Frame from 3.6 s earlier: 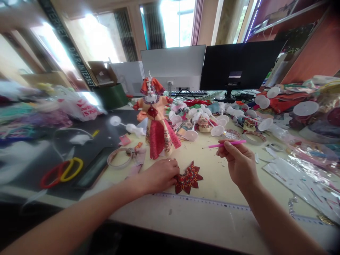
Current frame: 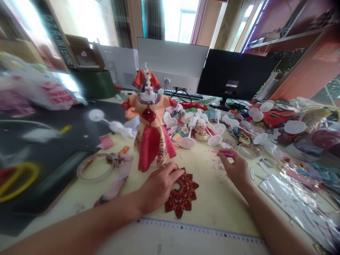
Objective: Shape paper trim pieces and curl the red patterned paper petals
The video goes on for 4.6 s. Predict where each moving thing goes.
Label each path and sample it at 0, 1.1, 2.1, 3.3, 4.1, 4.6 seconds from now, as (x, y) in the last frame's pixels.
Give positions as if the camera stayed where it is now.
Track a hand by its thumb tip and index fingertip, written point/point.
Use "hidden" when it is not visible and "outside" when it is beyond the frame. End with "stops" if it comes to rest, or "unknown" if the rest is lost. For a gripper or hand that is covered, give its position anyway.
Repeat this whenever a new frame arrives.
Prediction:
red patterned petal collar piece: (182, 191) (177, 194) (174, 197) (173, 192) stops
pink craft pen tool: (223, 153) (197, 196) (193, 201) (197, 195) (195, 196) (199, 188)
left hand: (169, 178)/(185, 172) (172, 179)/(183, 177) (170, 181)/(184, 170) (161, 182)/(160, 185) (166, 193)/(165, 197) (167, 203)/(166, 205)
right hand: (220, 153)/(220, 153) (196, 197)/(192, 198) (192, 202)/(189, 204) (193, 193)/(193, 198) (193, 193)/(193, 197) (199, 184)/(198, 188)

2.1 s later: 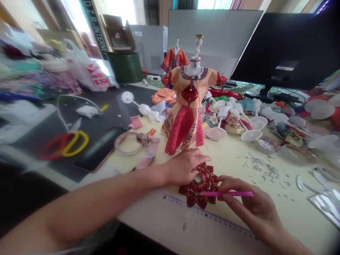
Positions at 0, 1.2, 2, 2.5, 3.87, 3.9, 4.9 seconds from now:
red patterned petal collar piece: (200, 184) (200, 179) (202, 180) (203, 179) stops
pink craft pen tool: (226, 193) (228, 189) (227, 189) (233, 182) stops
left hand: (196, 169)/(213, 161) (187, 167)/(185, 170) (192, 179)/(190, 182) (192, 188)/(191, 190) (201, 181)/(203, 181) stops
right hand: (225, 194)/(221, 195) (224, 186)/(222, 191) (227, 186)/(224, 190) (233, 178)/(230, 182) (232, 179)/(229, 178) stops

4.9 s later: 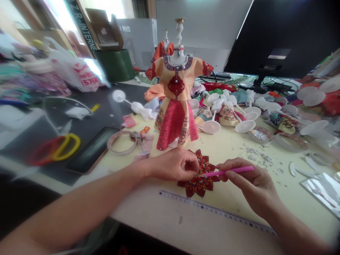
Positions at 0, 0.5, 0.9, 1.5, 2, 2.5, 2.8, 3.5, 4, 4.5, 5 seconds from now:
pink craft pen tool: (227, 171) (226, 173) (226, 172) (233, 174) (232, 175) (230, 173) (229, 173) (230, 176) (232, 174) (230, 174) (232, 177)
left hand: (194, 175)/(197, 175) (194, 174)/(196, 174) (194, 172)/(195, 173) (198, 165)/(197, 166) stops
right hand: (225, 171)/(222, 170) (224, 173)/(221, 173) (223, 172)/(221, 172) (231, 174)/(228, 174) (230, 175)/(227, 173) (227, 174)/(224, 172) (227, 175)/(224, 173) (228, 176)/(225, 174) (230, 174)/(227, 173) (227, 174)/(225, 173) (229, 178)/(225, 177)

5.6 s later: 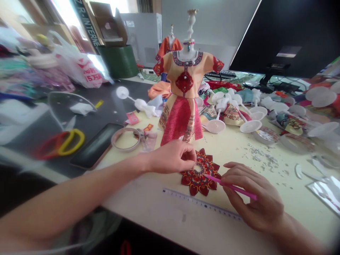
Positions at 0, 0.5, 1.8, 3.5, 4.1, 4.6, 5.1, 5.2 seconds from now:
pink craft pen tool: (230, 186) (228, 188) (226, 189) (212, 183) (206, 181) stops
right hand: (227, 186)/(222, 185) (226, 187)/(217, 184) (225, 187)/(214, 185) (209, 185)/(206, 186) (207, 182)/(203, 182) stops

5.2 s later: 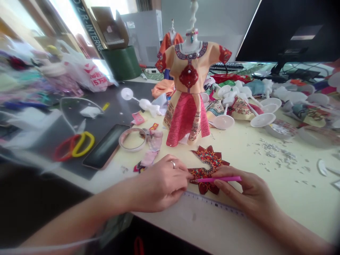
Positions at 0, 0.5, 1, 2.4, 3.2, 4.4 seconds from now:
red patterned petal collar piece: (208, 170) (209, 171) (211, 172) (215, 174) stops
pink craft pen tool: (217, 179) (219, 180) (227, 175) (242, 178) stops
left hand: (184, 188)/(185, 195) (187, 199)/(189, 199) (185, 196)/(188, 200) (201, 176)/(198, 172) (201, 177)/(196, 172) (200, 178)/(198, 175)
right hand: (217, 180)/(211, 182) (216, 181)/(211, 181) (225, 174)/(221, 175) (238, 178)/(235, 178) (238, 180)/(234, 179) (236, 179)/(232, 178)

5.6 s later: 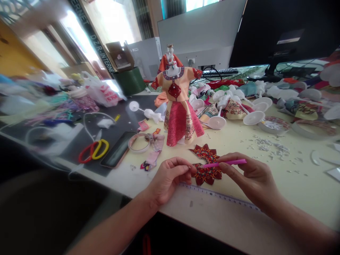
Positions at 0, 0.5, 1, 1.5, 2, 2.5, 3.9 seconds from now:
pink craft pen tool: (224, 164) (225, 163) (231, 164) (223, 165) (222, 165) (221, 166) (225, 164)
left hand: (190, 168)/(190, 167) (190, 167)/(190, 165) (197, 167)/(197, 166) (215, 169)/(213, 168) (215, 169)/(213, 172) (215, 167)/(214, 173) (214, 168)/(214, 169)
right hand: (219, 165)/(217, 164) (221, 164)/(219, 163) (224, 167)/(217, 161) (217, 170)/(213, 168) (219, 170)/(213, 171) (219, 170)/(213, 171) (220, 169)/(216, 169)

